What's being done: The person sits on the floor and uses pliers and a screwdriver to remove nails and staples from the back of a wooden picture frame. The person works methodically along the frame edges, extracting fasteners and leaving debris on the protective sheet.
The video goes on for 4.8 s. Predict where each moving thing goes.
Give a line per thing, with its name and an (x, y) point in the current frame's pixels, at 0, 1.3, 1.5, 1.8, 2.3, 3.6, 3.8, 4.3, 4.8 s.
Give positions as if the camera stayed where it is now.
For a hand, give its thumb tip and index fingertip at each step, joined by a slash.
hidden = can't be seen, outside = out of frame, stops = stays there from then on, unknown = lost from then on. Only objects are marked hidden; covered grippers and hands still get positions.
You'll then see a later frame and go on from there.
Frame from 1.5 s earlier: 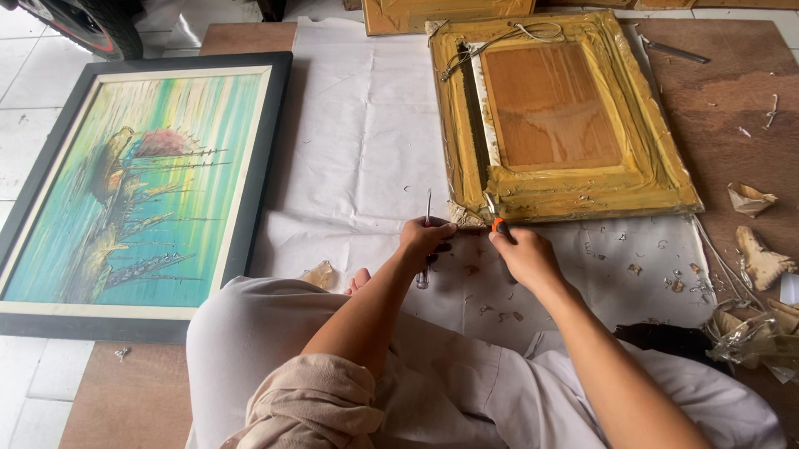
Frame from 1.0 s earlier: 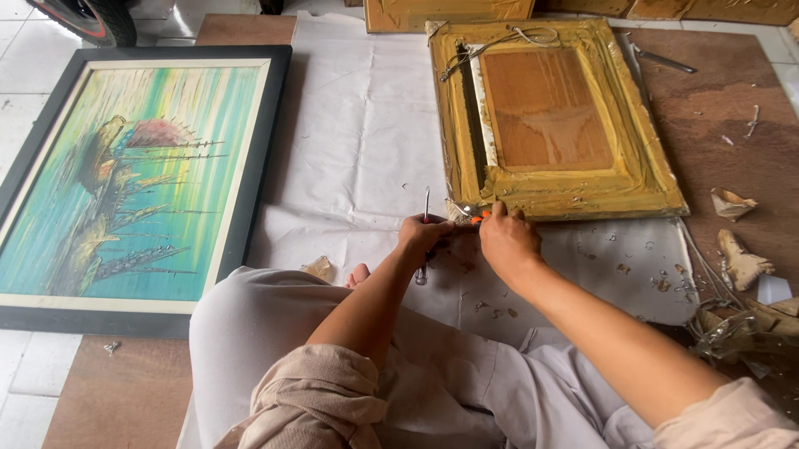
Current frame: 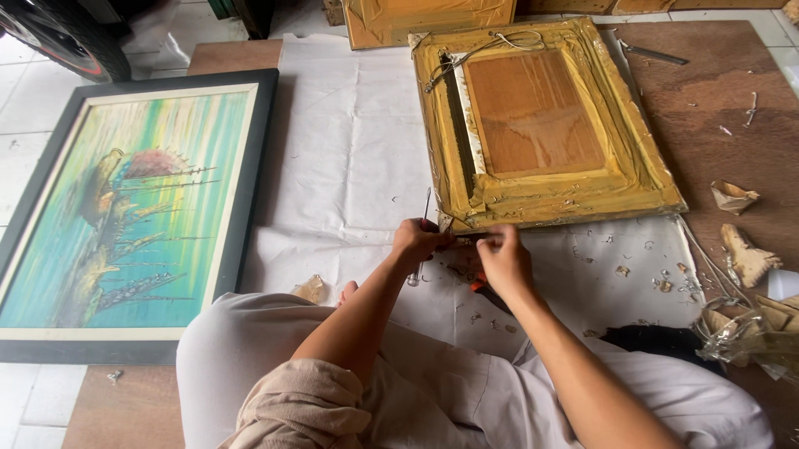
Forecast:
screwdriver with red collar: (422, 234) (410, 238) (405, 234) (402, 244) (409, 199) (490, 254) (482, 253) stops
cardboard corner protector: (454, 227) (436, 225) (437, 227) (436, 220) (448, 189) hidden hidden hidden hidden
left hand: (448, 236)/(439, 237) (434, 254)/(429, 247) (441, 241)/(423, 230) (427, 234)/(412, 231) (437, 196)/(434, 184) (446, 236)/(435, 235) (448, 236)/(438, 233) stops
right hand: (477, 243)/(490, 232) (483, 228)/(475, 235) (476, 224)/(461, 241) (481, 252)/(480, 252) (479, 245)/(478, 225) (501, 269)/(490, 248) (500, 272)/(486, 249) (504, 284)/(490, 258) (499, 281)/(485, 258)

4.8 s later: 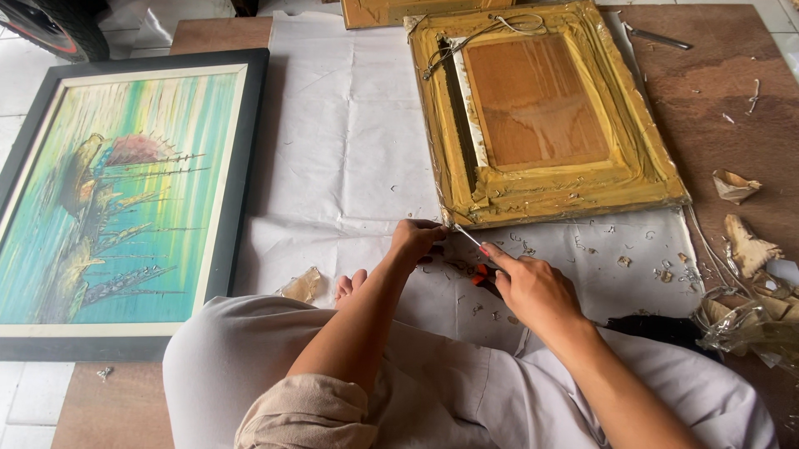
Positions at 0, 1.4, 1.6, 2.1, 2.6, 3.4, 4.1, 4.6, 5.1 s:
orange and black pliers: (481, 274) (481, 274) (481, 274) (481, 274) (472, 273) (456, 270) (486, 241) (470, 245) (490, 221)
screwdriver with red collar: (486, 249) (497, 240) (493, 244) (491, 244) (469, 252) (424, 236) (396, 237) (402, 234) (418, 238)
left hand: (447, 230)/(442, 228) (444, 229)/(444, 227) (433, 223)/(445, 228) (425, 217)/(438, 226) (442, 226)/(441, 227) (438, 219)/(439, 227) (398, 223)/(406, 229) (401, 220)/(402, 225) (442, 230)/(437, 226)
right hand: (503, 273)/(488, 250) (512, 247)/(506, 234) (505, 240)/(502, 241) (501, 257)/(495, 241) (466, 255)/(470, 257) (451, 259)/(455, 253) (487, 261)/(497, 262) (481, 239)/(482, 266) (491, 239)/(506, 229)

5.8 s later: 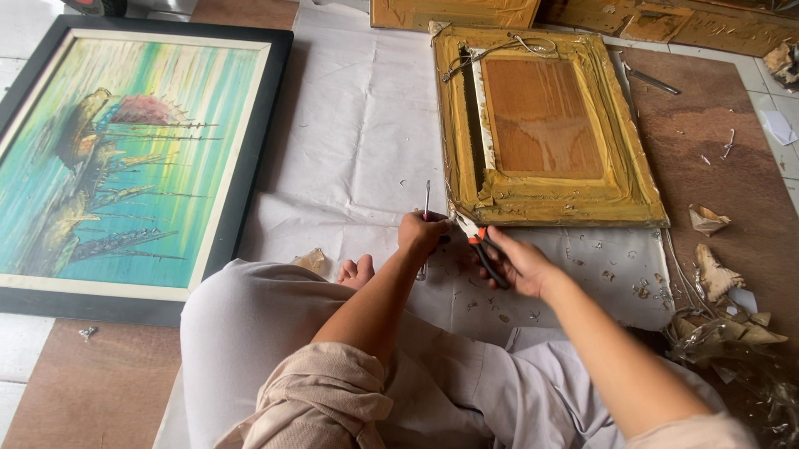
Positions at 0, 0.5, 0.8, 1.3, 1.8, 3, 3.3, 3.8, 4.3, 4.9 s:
orange and black pliers: (478, 237) (480, 253) (504, 248) (482, 248) (485, 228) (504, 284) stops
screwdriver with red collar: (426, 227) (452, 227) (427, 223) (427, 236) (432, 232) (462, 254) (453, 256) (438, 253) (460, 240) (459, 239)
left hand: (449, 225)/(444, 220) (459, 227)/(463, 218) (447, 227)/(447, 226) (436, 234)/(440, 239) (450, 232)/(450, 232) (445, 229)/(445, 223) (450, 232)/(450, 226) (437, 237)/(440, 232) (441, 236)/(445, 232) (446, 232)/(441, 235)
right hand: (489, 228)/(480, 253) (481, 262)/(494, 280) (501, 254)/(505, 277) (486, 248)/(498, 268) (486, 218)/(501, 234) (468, 273)/(468, 266) (455, 261)/(456, 254) (432, 245)/(422, 253) (467, 246)/(472, 254) (461, 239)/(461, 228)

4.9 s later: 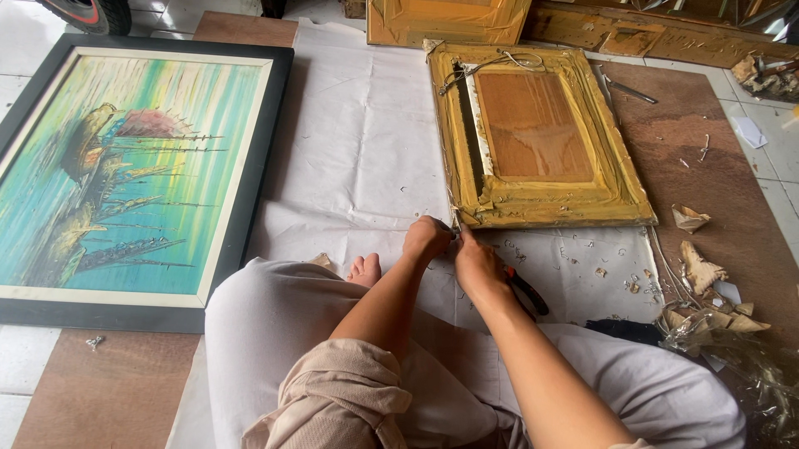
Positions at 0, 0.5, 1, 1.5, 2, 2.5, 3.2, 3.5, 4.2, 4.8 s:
orange and black pliers: (512, 276) (512, 276) (512, 276) (512, 276) (510, 275) (508, 274) (482, 223) (485, 222) (479, 232) (511, 258)
screwdriver with red collar: (464, 237) (457, 233) (469, 229) (490, 216) (485, 223) (425, 237) (433, 242) (432, 243) (432, 241) (438, 245)
left hand: (449, 234)/(445, 236) (454, 234)/(441, 239) (448, 232)/(450, 233) (446, 233)/(450, 234) (452, 225)/(444, 221) (439, 212)/(437, 225) (452, 231)/(447, 229) (451, 232)/(447, 230) (448, 230)/(446, 227) (456, 242)/(457, 239)
right hand: (467, 237)/(466, 227) (459, 233)/(443, 239) (461, 232)/(468, 229) (492, 222)/(496, 216) (488, 222)/(483, 219) (517, 304)/(520, 299) (476, 240)/(489, 240) (479, 223)/(480, 250) (479, 232)/(480, 251) (512, 272)/(516, 279)

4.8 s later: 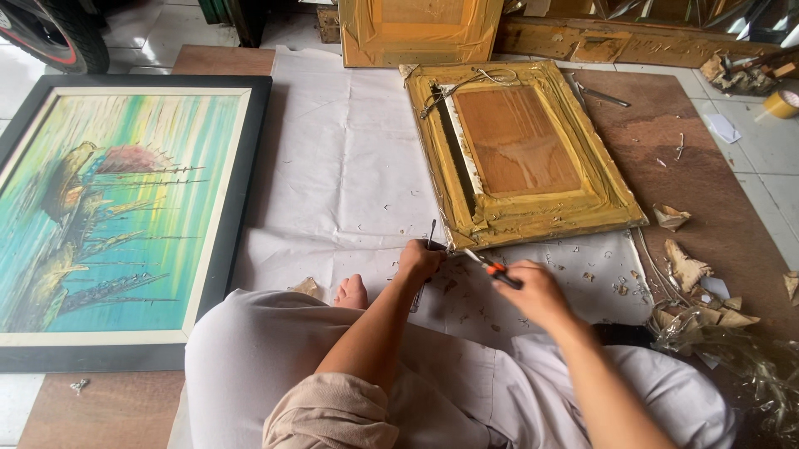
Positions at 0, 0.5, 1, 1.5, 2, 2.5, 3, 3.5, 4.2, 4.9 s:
yellow taped wooden picture frame: (517, 147) (546, 152) (508, 188) (439, 156) (444, 148) stops
orange and black pliers: (494, 269) (513, 278) (535, 287) (558, 297) stops
screwdriver with red collar: (424, 259) (451, 275) (419, 245) (421, 261) (502, 235) (553, 268) (548, 267) (548, 267) (539, 263) (521, 252)
left hand: (442, 256)/(443, 253) (484, 263)/(482, 263) (436, 193)/(422, 216) (425, 224)/(416, 231) (498, 210)/(499, 226) (462, 269)/(457, 222) (466, 270)/(459, 223) (465, 273)/(462, 225) (474, 270)/(462, 223) (479, 271)/(473, 224)
right hand: (497, 283)/(502, 289) (536, 229)/(521, 247) (534, 304)/(525, 309) (593, 230)/(571, 248) (498, 262)/(515, 237) (554, 282)/(549, 267) (554, 276)/(548, 263) (555, 267)/(547, 260) (542, 273)/(540, 253) (527, 264)/(515, 253)

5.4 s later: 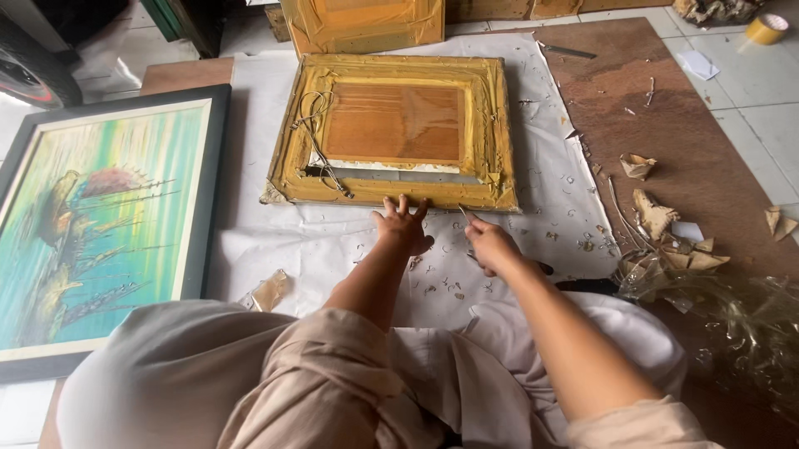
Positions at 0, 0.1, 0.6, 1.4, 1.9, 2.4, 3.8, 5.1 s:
screwdriver with red collar: (471, 224) (473, 227) (479, 223) (448, 224) (430, 219) (426, 215) (423, 212) (414, 219)
left hand: (431, 244)/(425, 202) (435, 240)/(425, 201) (429, 240)/(421, 202) (408, 239)/(402, 198) (414, 242)/(408, 197) (414, 244)/(409, 198) (416, 243)/(403, 197) (364, 230)/(364, 188)
right hand: (470, 234)/(469, 225) (474, 223)/(472, 218) (478, 236)/(473, 222) (452, 236)/(444, 222) (421, 232)/(423, 217) (426, 215)/(426, 221) (416, 215)/(421, 216) (413, 225)/(411, 211)

